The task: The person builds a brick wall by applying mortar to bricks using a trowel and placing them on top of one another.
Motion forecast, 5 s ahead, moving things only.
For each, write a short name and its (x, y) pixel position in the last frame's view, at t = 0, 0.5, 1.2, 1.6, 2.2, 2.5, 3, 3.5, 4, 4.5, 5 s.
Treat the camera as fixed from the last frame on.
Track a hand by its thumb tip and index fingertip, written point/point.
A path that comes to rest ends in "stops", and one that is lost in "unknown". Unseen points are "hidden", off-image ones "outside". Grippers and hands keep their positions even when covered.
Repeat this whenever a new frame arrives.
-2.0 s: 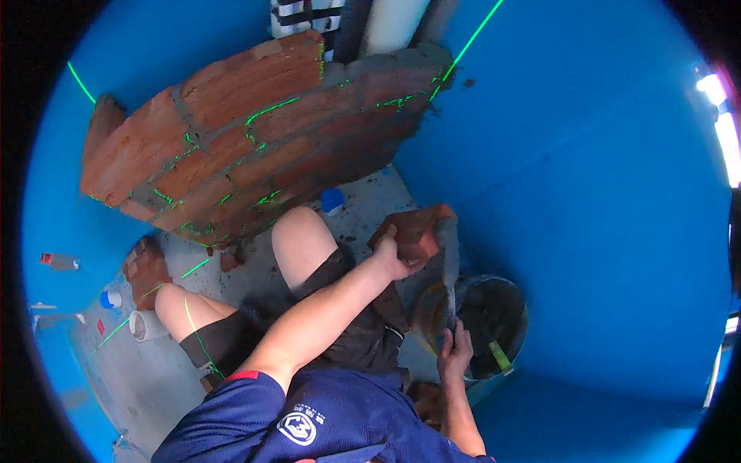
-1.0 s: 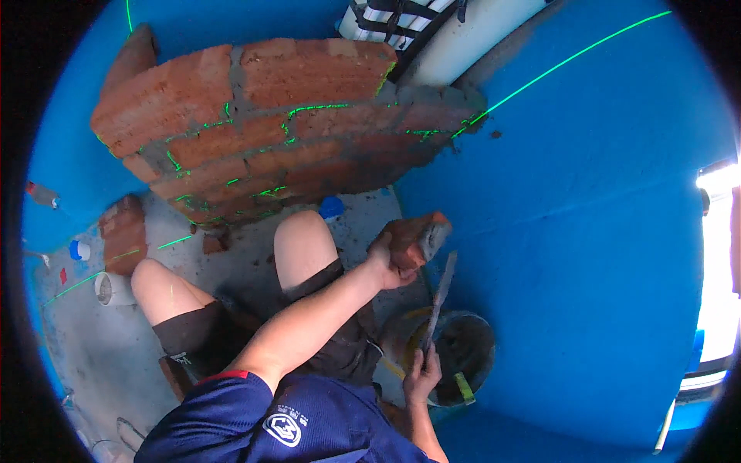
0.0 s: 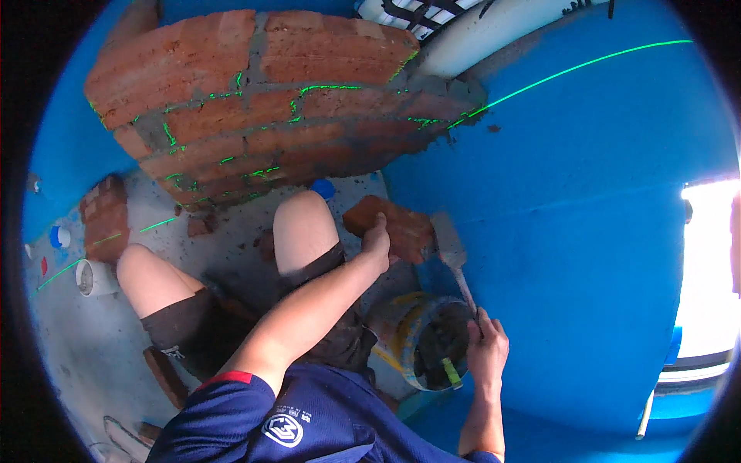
metal brick trowel: (460, 275) (430, 278) (419, 310) (433, 257) (383, 340) (391, 323) hidden hidden hidden (500, 196) (573, 145)
full red brick: (391, 229) (391, 230) (408, 224) (401, 272) (394, 285) (406, 262) (500, 115) (468, 73) (441, 65) (436, 66) (449, 71)
left hand: (379, 212)/(385, 226) (377, 213)/(385, 224) (385, 220)/(400, 230) (391, 275)/(412, 300) (469, 249)/(419, 272) (489, 272)/(446, 282) (497, 115)/(480, 99) (462, 71)/(458, 61) (435, 61)/(435, 53) (426, 65)/(425, 52) (442, 74)/(432, 53)
right hand: (470, 326)/(476, 309) (445, 335)/(452, 316) (397, 351)/(403, 343) (425, 290)/(405, 275) (414, 300)/(403, 290) (423, 281)/(410, 270) (405, 299)/(394, 287) (416, 317)/(402, 305) (384, 317)/(378, 305) (490, 248)/(489, 219) (576, 187)/(559, 168)

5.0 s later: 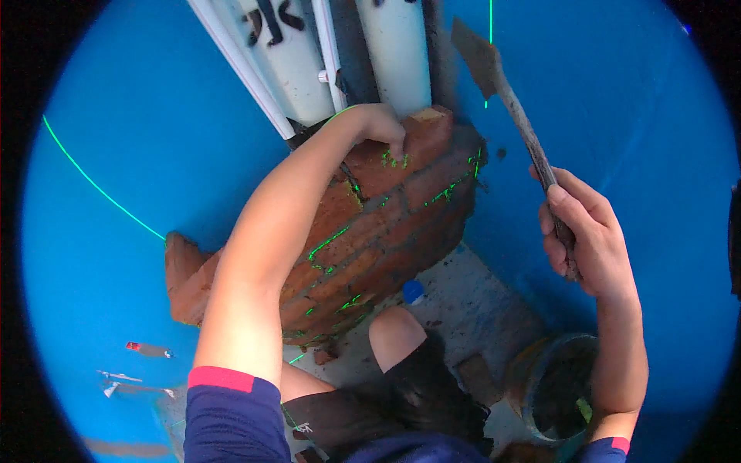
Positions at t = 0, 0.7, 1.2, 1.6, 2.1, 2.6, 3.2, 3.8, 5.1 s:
metal brick trowel: (523, 130) (496, 114) (500, 152) (521, 128) (506, 143) (573, 216) (529, 218) (508, 221) (483, 169)
left hand: (399, 158)/(385, 142) (400, 162)/(387, 143) (397, 159)/(382, 142) (391, 160)/(385, 137) (391, 159)/(388, 134) (407, 106)/(391, 76) (394, 143)/(379, 124) (391, 158)/(381, 134) (393, 155)/(391, 131)
right hand: (560, 182)/(539, 168) (527, 149)/(513, 127) (531, 171)/(515, 152) (556, 152)/(536, 130) (534, 164)/(516, 148) (600, 267)/(587, 239) (554, 254)/(541, 227) (527, 262)/(522, 238) (514, 210)/(502, 180)

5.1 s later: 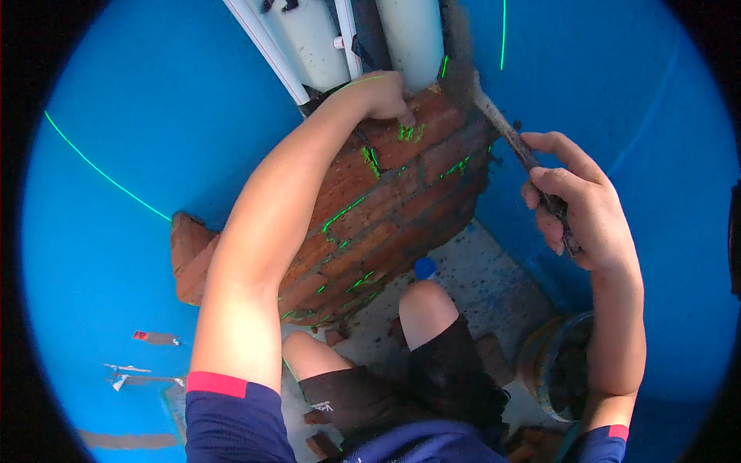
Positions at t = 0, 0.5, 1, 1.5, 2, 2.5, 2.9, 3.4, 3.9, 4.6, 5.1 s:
metal brick trowel: (507, 133) (508, 145) (504, 188) (469, 200) (421, 241) (437, 220) (398, 235) (411, 266) (377, 235) (388, 237) (396, 339)
left hand: (408, 126)/(404, 103) (405, 130)/(404, 101) (402, 127)/(404, 98) (401, 129)/(403, 98) (404, 128)/(407, 98) (357, 132)/(352, 120) (320, 356)/(317, 350) (281, 378)/(279, 372) (290, 391)/(288, 389) (301, 389)/(300, 386) (267, 400)/(267, 398)
right hand: (539, 173)/(524, 146) (539, 181)/(525, 158) (493, 232)/(489, 234) (477, 249)/(480, 255) (427, 299)/(434, 313) (451, 300)/(450, 308) (412, 304)/(416, 274) (420, 325)/(425, 302) (360, 280)/(372, 267) (378, 278)/(392, 261) (387, 347)/(386, 351)

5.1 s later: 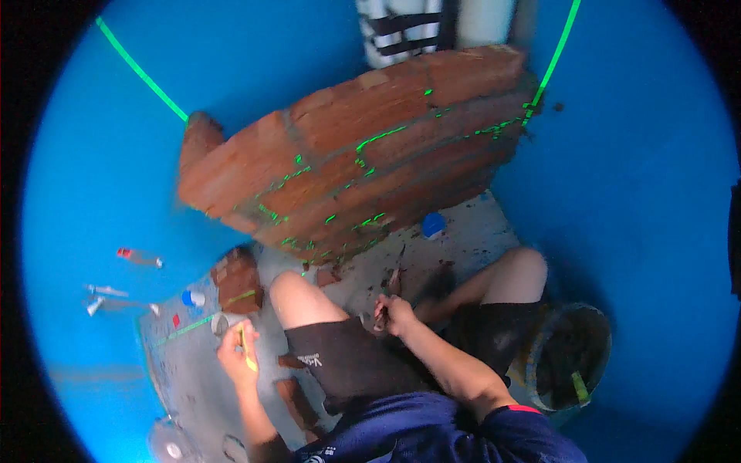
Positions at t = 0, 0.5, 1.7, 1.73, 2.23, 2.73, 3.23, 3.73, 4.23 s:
metal brick trowel: (391, 289) (402, 301) hidden hidden hidden (385, 281) (396, 282) (391, 285) (577, 343)
broken half red brick: (291, 362) (291, 362) (287, 358) (291, 361) (235, 355) (255, 268) (540, 42) (518, 47) (490, 96)
left hand: (248, 331)/(248, 330) (300, 410)/(300, 408) (310, 358)/(302, 370) (312, 356)/(307, 369) (257, 364)/(251, 337) (245, 292)/(238, 225) (566, 46)/(541, 28) (531, 48)/(510, 32) (511, 98)/(504, 74)
right hand: (380, 296)/(378, 300) (402, 301)/(404, 306) (417, 310)/(415, 308) (416, 311)/(414, 309) (400, 316)/(403, 319) (380, 310)/(384, 314) (376, 306)/(378, 312) (379, 301)/(382, 306) (566, 394)/(555, 394)

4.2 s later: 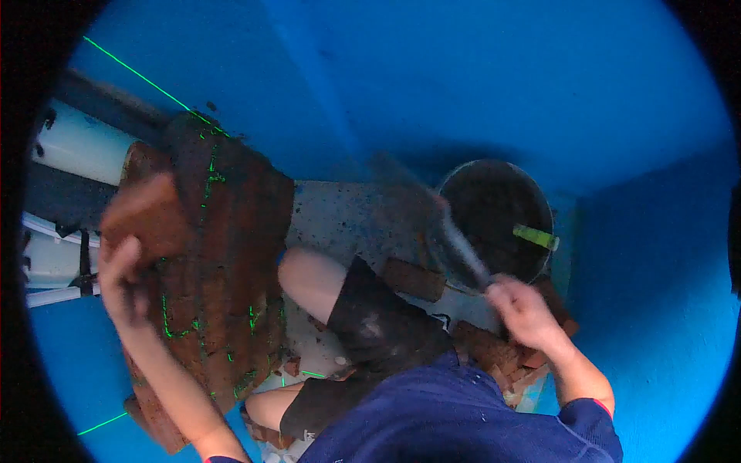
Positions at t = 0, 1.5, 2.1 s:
metal brick trowel: (454, 235) (507, 236) (428, 249)
broken half red brick: (148, 220) (345, 295) (346, 312)
left hand: (130, 245)/(129, 208) (312, 304)/(331, 258) (303, 306)/(337, 253)
right hand: (491, 293)/(487, 294) (546, 266)/(548, 286) (495, 293)/(492, 278)

